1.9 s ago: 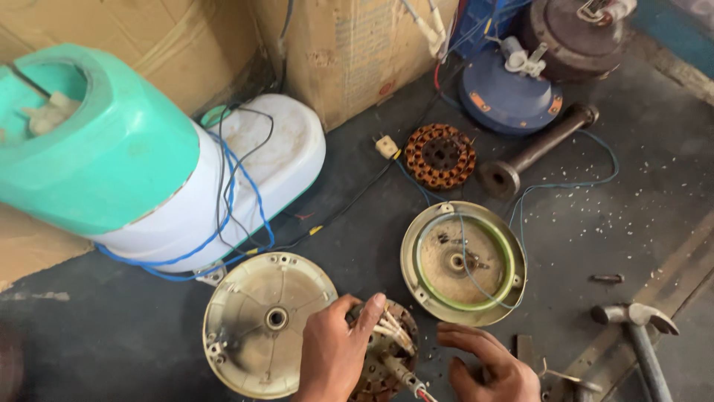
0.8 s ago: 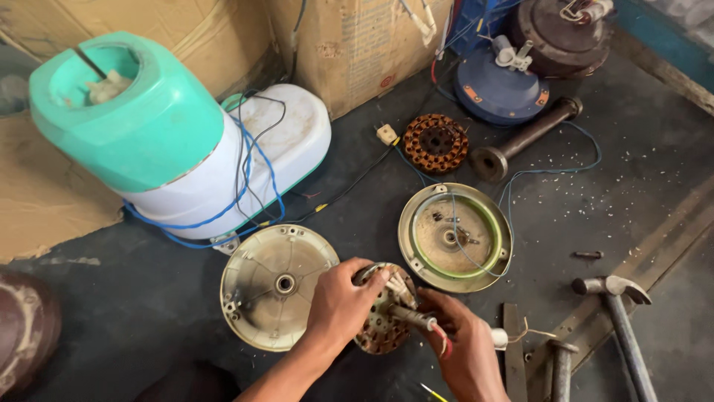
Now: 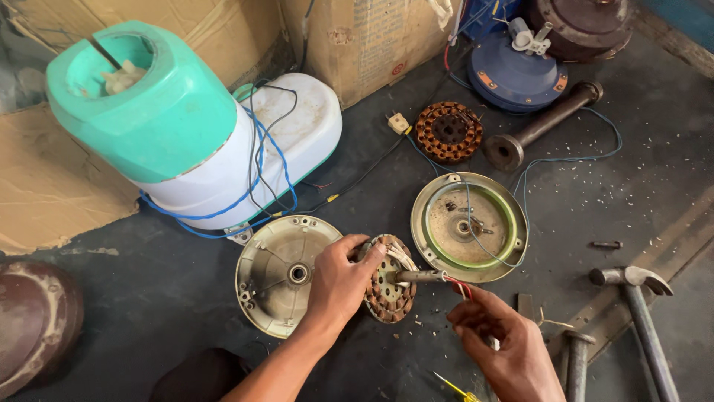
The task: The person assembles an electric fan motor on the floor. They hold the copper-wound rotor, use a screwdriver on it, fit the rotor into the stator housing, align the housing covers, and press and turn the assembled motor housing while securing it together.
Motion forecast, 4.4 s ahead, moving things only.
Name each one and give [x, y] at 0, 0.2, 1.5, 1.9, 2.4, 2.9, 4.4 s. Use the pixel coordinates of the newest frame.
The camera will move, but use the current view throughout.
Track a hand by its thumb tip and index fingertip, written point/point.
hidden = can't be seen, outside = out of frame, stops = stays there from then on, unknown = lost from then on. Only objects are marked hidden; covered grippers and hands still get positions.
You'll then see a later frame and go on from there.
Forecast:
copper-wound rotor with shaft and wires: [387, 279] [387, 280] [383, 276] [385, 276] [385, 275] [419, 290] [419, 295]
left hand: [382, 246]/[372, 244] [382, 248]/[371, 242] [372, 243]/[359, 241] [375, 240]/[361, 237] [368, 244]/[365, 243] [418, 295]/[407, 246] [409, 309]/[389, 248]
right hand: [462, 329]/[455, 283] [457, 305]/[461, 309] [389, 316]/[399, 276] [373, 327]/[394, 282] [423, 297]/[430, 284] [462, 286]/[429, 286] [440, 306]/[428, 306]

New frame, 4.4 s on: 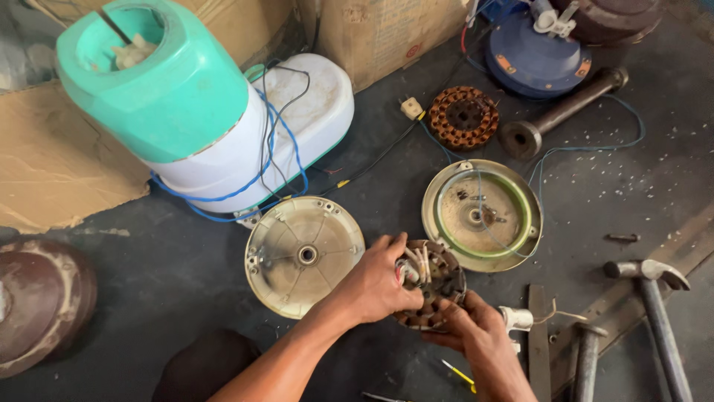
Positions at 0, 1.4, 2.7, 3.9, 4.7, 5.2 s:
right hand: [447, 295]/[435, 294] [441, 273]/[430, 295] [445, 288]/[432, 292] [449, 276]/[432, 290] stops

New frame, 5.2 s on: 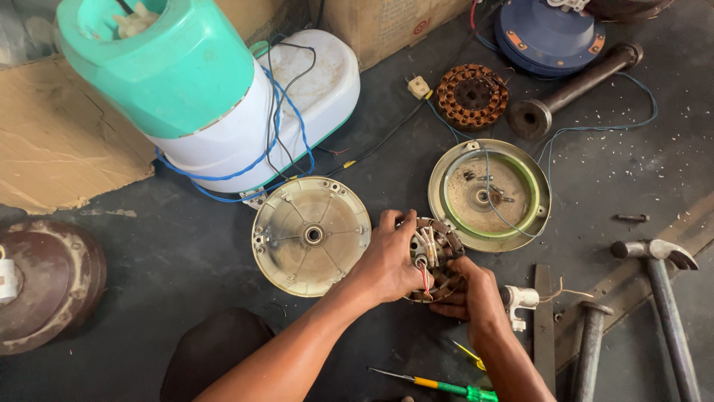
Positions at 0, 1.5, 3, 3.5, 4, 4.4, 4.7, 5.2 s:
left hand: [431, 283]/[410, 213] [429, 282]/[409, 213] [428, 283]/[408, 213] [431, 279]/[410, 211] [431, 283]/[410, 211] [431, 282]/[410, 211] [430, 281]/[409, 211] [431, 222]/[428, 231]
right hand: [457, 262]/[437, 270] [444, 267]/[434, 269] [442, 265]/[435, 271] [439, 268]/[434, 266] [447, 267]/[437, 265] [452, 281]/[438, 266] [459, 291]/[440, 264] [466, 321]/[436, 283]

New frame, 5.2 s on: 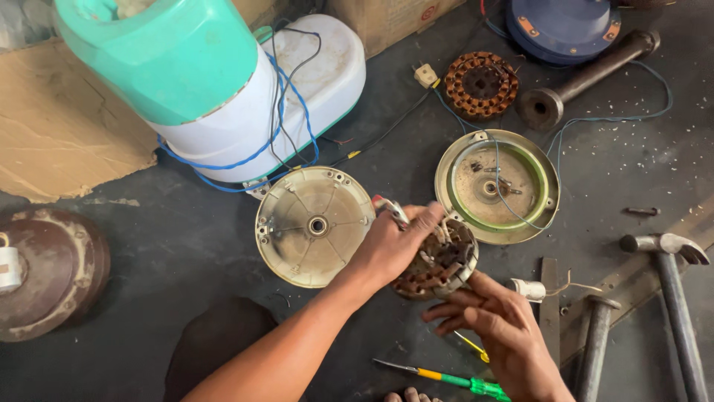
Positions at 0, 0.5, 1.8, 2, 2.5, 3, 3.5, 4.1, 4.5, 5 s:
copper-wound rotor with shaft and wires: [436, 259] [391, 229] [461, 293] [468, 298] [504, 308] [484, 309] [450, 304] [435, 289] [430, 301] [419, 277]
cream ribbed motor housing cover: [317, 227] [317, 227] [317, 227] [317, 227] [324, 228] [342, 228] [357, 239] [359, 238] [360, 238] [367, 239]
left hand: [436, 214]/[433, 224] [382, 189]/[430, 200] [438, 218]/[460, 221] [419, 200]/[443, 201] [318, 184]/[298, 173] [344, 183]/[320, 184] [358, 183]/[358, 197] [358, 181]/[357, 196] [359, 181]/[362, 193] [370, 187]/[373, 192]
right hand: [470, 314]/[440, 275] [438, 301]/[457, 250] [503, 301]/[483, 250] [501, 309]/[492, 247] [538, 311]/[540, 267] [468, 334]/[521, 268] [395, 344]/[471, 276] [388, 333]/[458, 267] [383, 344]/[438, 279] [381, 323]/[419, 243]

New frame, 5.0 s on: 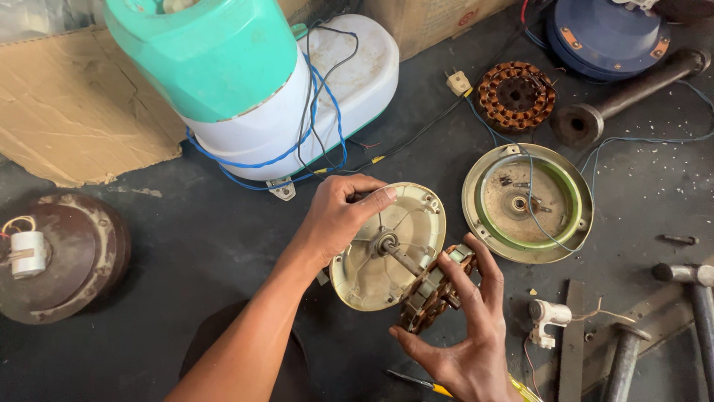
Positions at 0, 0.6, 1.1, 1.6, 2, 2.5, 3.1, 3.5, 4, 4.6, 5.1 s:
copper-wound rotor with shaft and wires: [437, 288] [390, 259] [392, 253] [399, 252] [411, 242] [413, 245] [405, 247] [405, 248] [412, 242] [421, 240] [411, 219]
cream ribbed motor housing cover: [386, 246] [386, 242] [401, 232] [402, 238] [402, 241] [404, 249] [396, 253] [395, 254] [405, 248] [412, 251] [400, 229]
left hand: [393, 193]/[394, 197] [396, 198]/[394, 199] [376, 267]/[370, 193] [377, 268]/[365, 218] [411, 248]/[399, 217] [399, 233]/[392, 210] [386, 224]/[378, 208] [383, 227]/[373, 210] [399, 236]/[392, 214] [412, 242]/[404, 219] [402, 219]/[392, 194]
right hand: [395, 332]/[441, 255] [376, 313]/[416, 223] [397, 267]/[437, 223] [401, 256]/[439, 214] [431, 243]/[434, 211] [399, 296]/[399, 252] [463, 264]/[454, 291] [447, 269]/[439, 289] [431, 244]/[437, 208] [441, 204]/[391, 234] [429, 185]/[399, 202]

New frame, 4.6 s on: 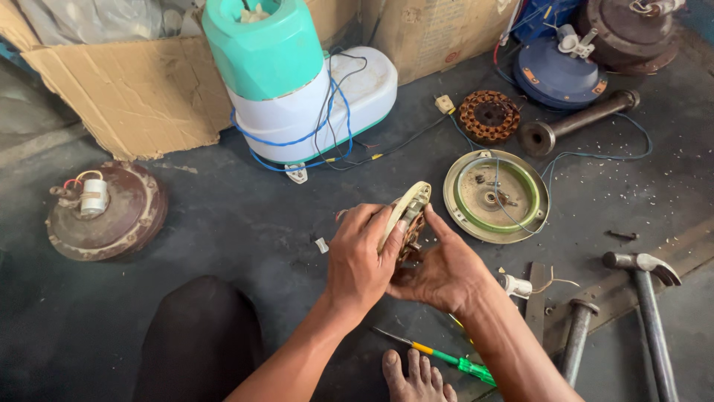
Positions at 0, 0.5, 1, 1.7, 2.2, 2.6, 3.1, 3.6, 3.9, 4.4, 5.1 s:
copper-wound rotor with shaft and wires: [409, 231] [402, 214] [391, 211] [397, 213] [386, 210] [373, 206] [392, 210] [397, 215] [400, 217] [394, 218] [390, 217]
cream ribbed motor housing cover: [399, 221] [391, 202] [382, 202] [387, 204] [377, 207] [370, 210] [395, 210] [396, 211] [398, 213] [390, 210] [380, 211]
left hand: [401, 224]/[396, 205] [393, 203]/[387, 185] [369, 193]/[374, 180] [385, 202]/[380, 179] [368, 186]/[365, 173] [316, 180]/[331, 177] [326, 190]/[344, 183] [346, 190]/[350, 178] [347, 190]/[353, 178] [346, 189]/[356, 184] [357, 193]/[361, 180]
right hand: [429, 205]/[385, 233] [419, 189]/[394, 208] [398, 243]/[386, 225] [390, 339]/[393, 339] [388, 336]/[391, 334] [448, 268]/[430, 262] [469, 183]/[433, 175] [460, 195]/[437, 187] [458, 196]/[443, 187] [436, 204]/[462, 175] [400, 250]/[353, 221]

